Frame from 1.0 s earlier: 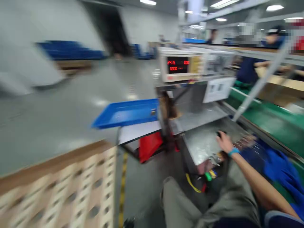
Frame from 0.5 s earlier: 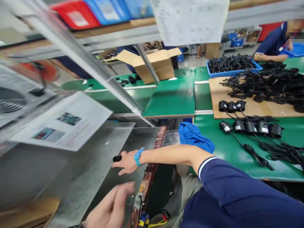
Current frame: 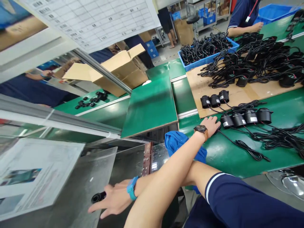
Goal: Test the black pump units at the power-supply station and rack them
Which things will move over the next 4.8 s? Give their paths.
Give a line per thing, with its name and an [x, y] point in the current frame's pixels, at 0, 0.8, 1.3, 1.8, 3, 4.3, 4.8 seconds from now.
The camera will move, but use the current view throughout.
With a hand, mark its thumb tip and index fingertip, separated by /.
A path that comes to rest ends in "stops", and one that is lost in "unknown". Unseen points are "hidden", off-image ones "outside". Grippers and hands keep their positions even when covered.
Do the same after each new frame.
black pump unit with cable: [215, 125] hidden hidden hidden outside [108, 227] [109, 227]
black plastic pump head cover: [98, 198] hidden hidden outside hidden hidden hidden

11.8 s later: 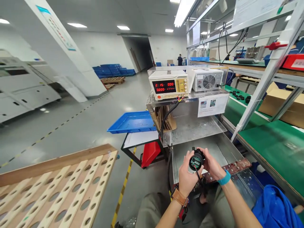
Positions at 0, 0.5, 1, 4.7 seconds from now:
black pump unit with cable: [196, 162] [196, 160] [198, 160] [198, 153]
left hand: [201, 166]/[195, 153] [198, 164]/[194, 151] [196, 164]/[196, 153] [190, 156]/[190, 159]
right hand: [205, 149]/[197, 150] [195, 155]/[196, 149] [195, 158]/[197, 151] [196, 151]/[197, 151]

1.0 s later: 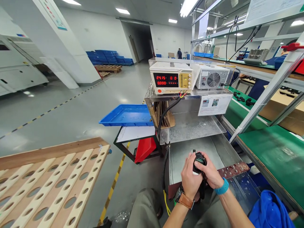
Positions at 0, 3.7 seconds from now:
black pump unit with cable: [199, 163] [196, 154]
left hand: [196, 167]/[197, 155] [189, 156]/[188, 159]
right hand: [196, 162]/[198, 153] [194, 152]/[195, 151]

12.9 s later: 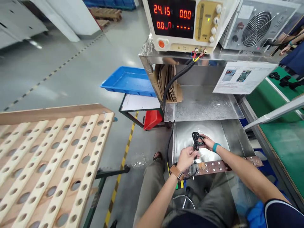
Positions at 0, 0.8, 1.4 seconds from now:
left hand: [200, 150]/[198, 153] [201, 154]/[198, 158] [201, 154]/[199, 159]

